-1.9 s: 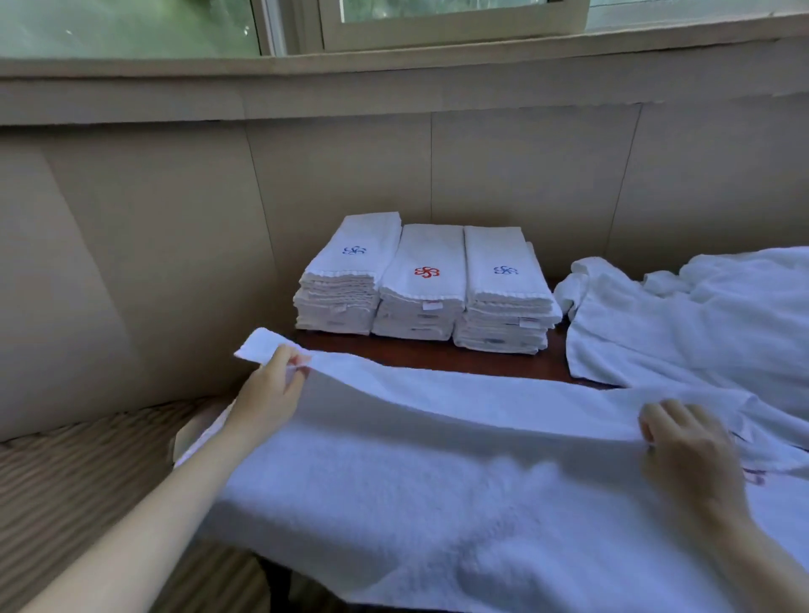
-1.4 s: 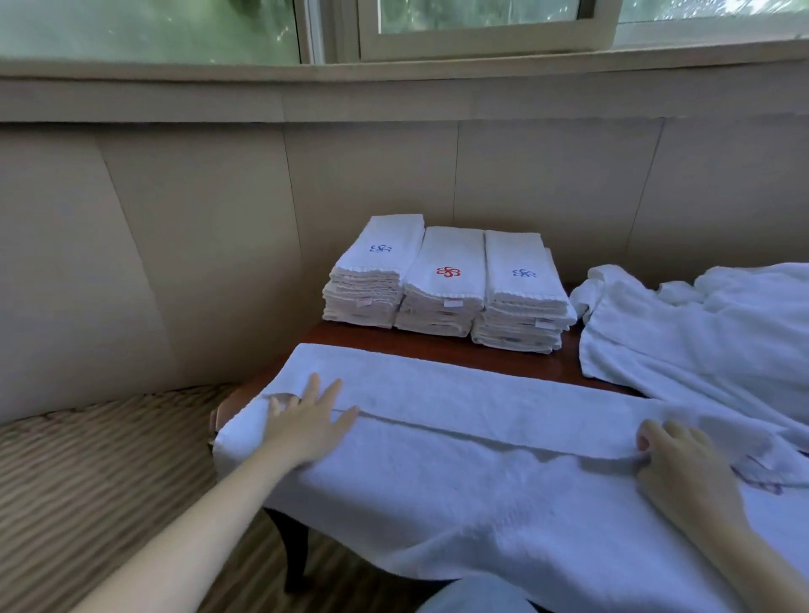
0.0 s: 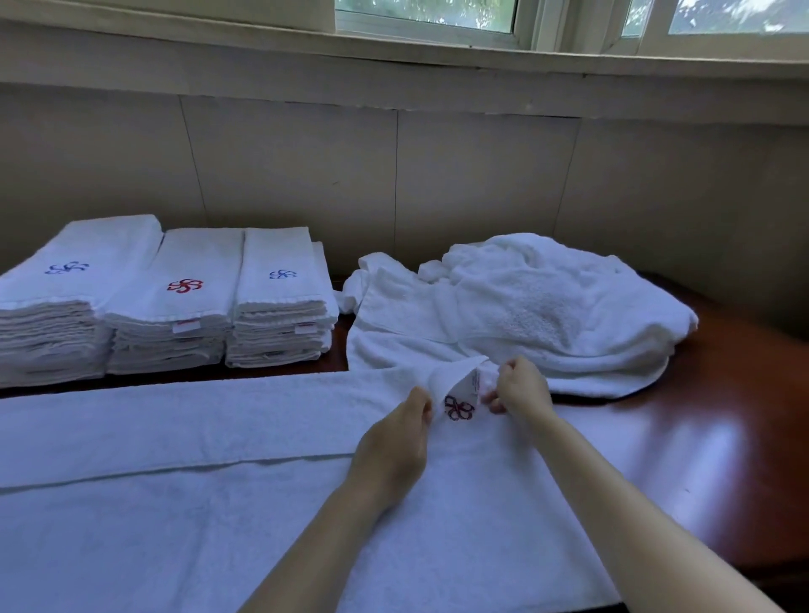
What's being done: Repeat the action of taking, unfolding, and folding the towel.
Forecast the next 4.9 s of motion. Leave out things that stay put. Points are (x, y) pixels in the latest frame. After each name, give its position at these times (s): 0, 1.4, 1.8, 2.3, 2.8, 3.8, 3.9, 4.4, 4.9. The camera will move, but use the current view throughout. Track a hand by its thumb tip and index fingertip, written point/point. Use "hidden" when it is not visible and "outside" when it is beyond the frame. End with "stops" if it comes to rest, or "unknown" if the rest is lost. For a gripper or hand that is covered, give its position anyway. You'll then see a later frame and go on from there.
white towel with red flower emblem: (253, 487) (224, 497) (255, 506) (258, 494) (257, 488) (242, 419) (236, 421) (242, 440) (250, 442)
left hand: (424, 408)/(425, 419) (458, 485)/(464, 471) (239, 430)/(225, 397) outside outside outside outside outside (149, 388)/(164, 397)
right hand: (505, 368)/(497, 368) (420, 386)/(422, 360) (376, 391)/(387, 363) (287, 413)/(290, 411) (134, 596)/(109, 573) (307, 369)/(318, 376) (310, 370)/(314, 378) (292, 377)/(311, 384) (307, 386)/(336, 382)

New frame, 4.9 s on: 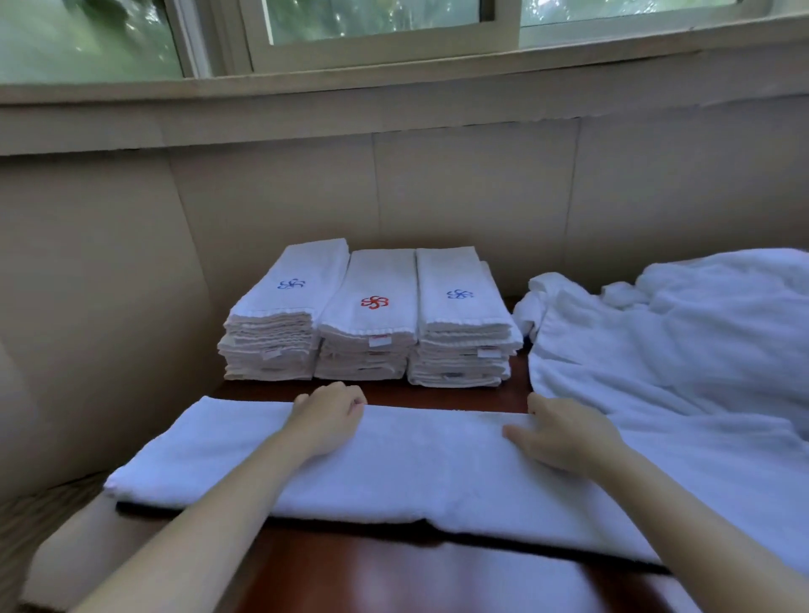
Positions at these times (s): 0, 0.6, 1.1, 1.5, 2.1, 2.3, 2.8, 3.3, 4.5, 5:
white towel with red flower emblem: (442, 468) (502, 518) (456, 497) (509, 517) (412, 498) (418, 496) (440, 503) (568, 523) (690, 540) (664, 521)
left hand: (357, 397)/(366, 407) (469, 436)/(488, 428) (557, 434)/(550, 442) (514, 422)/(500, 430) (315, 436)/(301, 407) (268, 423)/(257, 397) (202, 450)/(184, 456) (439, 445)/(469, 424) (516, 453)/(470, 467) (546, 517)/(502, 461)
right hand: (502, 419)/(531, 419) outside outside (544, 473)/(542, 465) (418, 459)/(456, 415) (420, 460)/(456, 416) (444, 451)/(438, 436) (545, 452)/(543, 448) outside (644, 492)/(640, 452)

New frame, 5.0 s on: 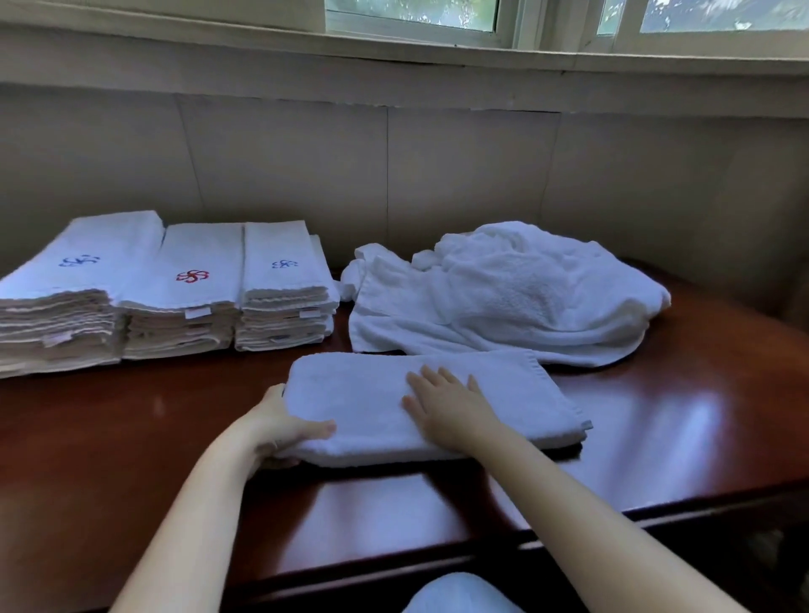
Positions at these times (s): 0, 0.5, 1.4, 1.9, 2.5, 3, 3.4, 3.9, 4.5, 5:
white towel with red flower emblem: (411, 407) (376, 397) (343, 441) (199, 236) (187, 254) (190, 253) (185, 250) stops
white towel with blue flower emblem: (506, 301) (506, 301) (506, 301) (506, 301) (506, 301) (506, 301) (506, 301) (504, 309) (513, 309) (436, 386)
left hand: (335, 427)/(308, 397) (287, 334)/(281, 322) (270, 462)/(292, 415) (128, 271)/(130, 235) (126, 277)/(134, 288) (159, 264)/(146, 249) (141, 277)/(142, 266) (355, 310)/(366, 301) (439, 318)/(438, 316) (201, 405)/(174, 422)
right hand: (405, 393)/(409, 369) (358, 341)/(344, 350) (422, 394)/(418, 350) (283, 178)/(257, 115) (220, 260)/(236, 250) (170, 253)/(175, 236) (164, 290)/(154, 273) (469, 308)/(464, 288) (463, 312)/(464, 314) (510, 391)/(489, 367)

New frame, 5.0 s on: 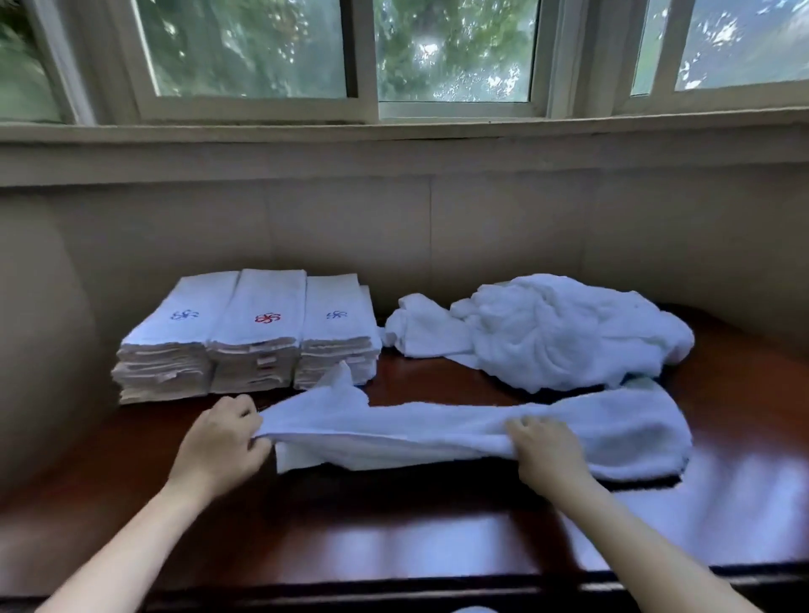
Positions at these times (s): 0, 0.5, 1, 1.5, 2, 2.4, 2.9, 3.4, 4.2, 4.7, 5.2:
white towel with blue flower emblem: (461, 432) (335, 459) (314, 379) (337, 335) (337, 457) (343, 353) (345, 469) (349, 515) (306, 487) (311, 479) (313, 487)
left hand: (262, 438)/(242, 450) (169, 488)/(189, 480) (104, 279)/(128, 265) (119, 292)/(107, 321) (140, 499)/(148, 501) outside (243, 431)/(230, 411) (238, 433)/(235, 413) (107, 447)/(119, 433) (92, 409)/(95, 402) (80, 490)/(73, 463)
right hand: (527, 442)/(509, 418) (435, 455)/(414, 442) (474, 274)/(465, 274) (542, 297)/(521, 300) (562, 480)/(546, 475) (643, 221)/(627, 198) (423, 403)/(443, 371) (433, 421)/(450, 404) (381, 381)/(417, 391) (436, 359)/(440, 355) (432, 423)/(423, 369)

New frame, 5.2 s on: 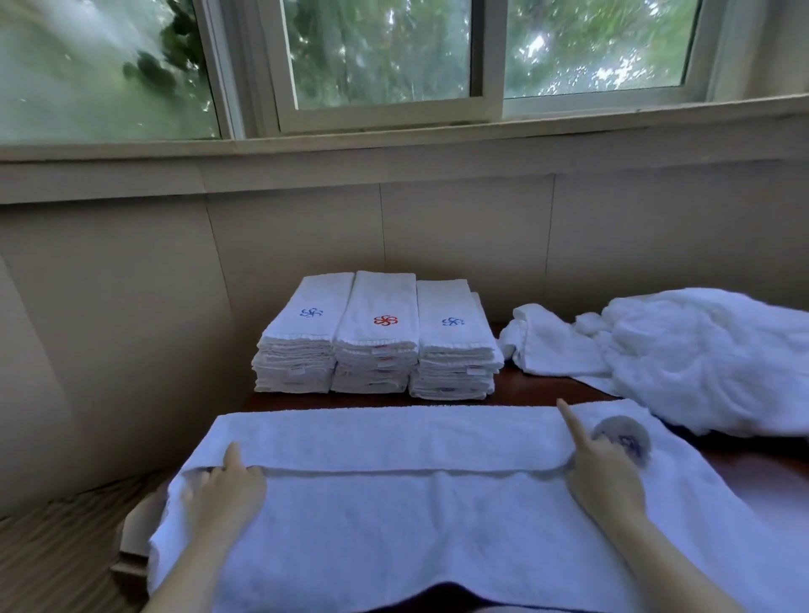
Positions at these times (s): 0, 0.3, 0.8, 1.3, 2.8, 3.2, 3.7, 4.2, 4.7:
white towel with blue flower emblem: (430, 499) (432, 502) (419, 507) (434, 510) (452, 492) (444, 492) (437, 507) (449, 525) (453, 503)
left hand: (239, 468)/(232, 442) (231, 467)/(228, 464) (245, 462)/(237, 436) (229, 474)/(198, 468) (572, 491)/(557, 446) (573, 505)/(563, 456) (454, 441)/(437, 415) outside/(335, 518) (95, 559)/(140, 533)
right hand: (583, 456)/(573, 392) (615, 471)/(613, 425) (502, 473)/(489, 433) (623, 460)/(636, 446) (587, 422)/(589, 405) (640, 429)/(643, 396) (630, 442)/(627, 437) outside/(364, 524) (450, 511)/(432, 488)

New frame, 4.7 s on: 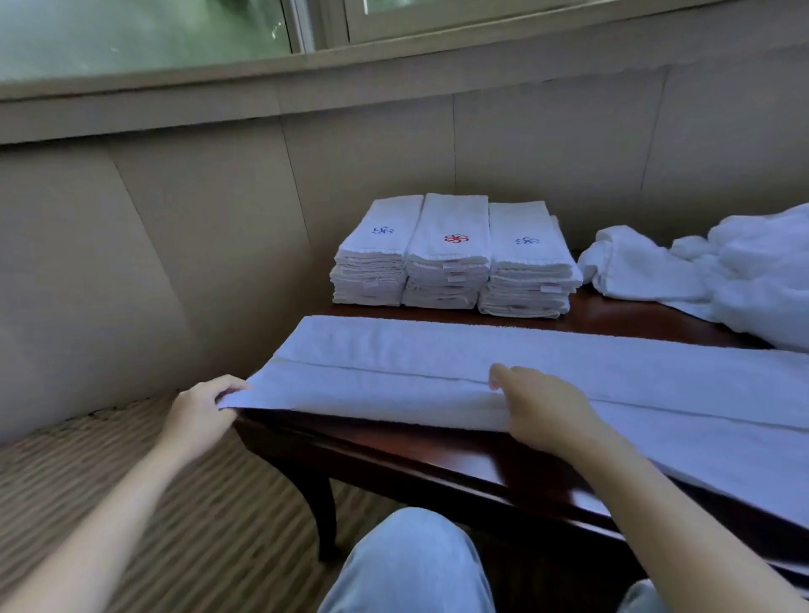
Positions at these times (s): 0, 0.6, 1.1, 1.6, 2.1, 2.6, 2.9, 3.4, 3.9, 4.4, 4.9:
white towel with blue flower emblem: (518, 398) (482, 354) (505, 362) (534, 389) (525, 386) (542, 394) (551, 397) (626, 377) (689, 421) (668, 414) (666, 385)
left hand: (220, 410)/(250, 396) (307, 305)/(300, 325) (499, 335)/(490, 329) (503, 354)/(502, 333) (516, 352)/(502, 330) (341, 345)/(300, 361) (405, 320)/(389, 294) (471, 306)/(484, 302) (566, 370)/(524, 344) (567, 365)/(507, 337) (539, 290)/(549, 302)
right hand: (516, 403)/(498, 384) (544, 315)/(551, 327) (634, 350)/(646, 349) outside outside (488, 366)/(491, 351) (566, 292)/(529, 311) (679, 311)/(672, 309) outside outside (558, 366)/(578, 327)

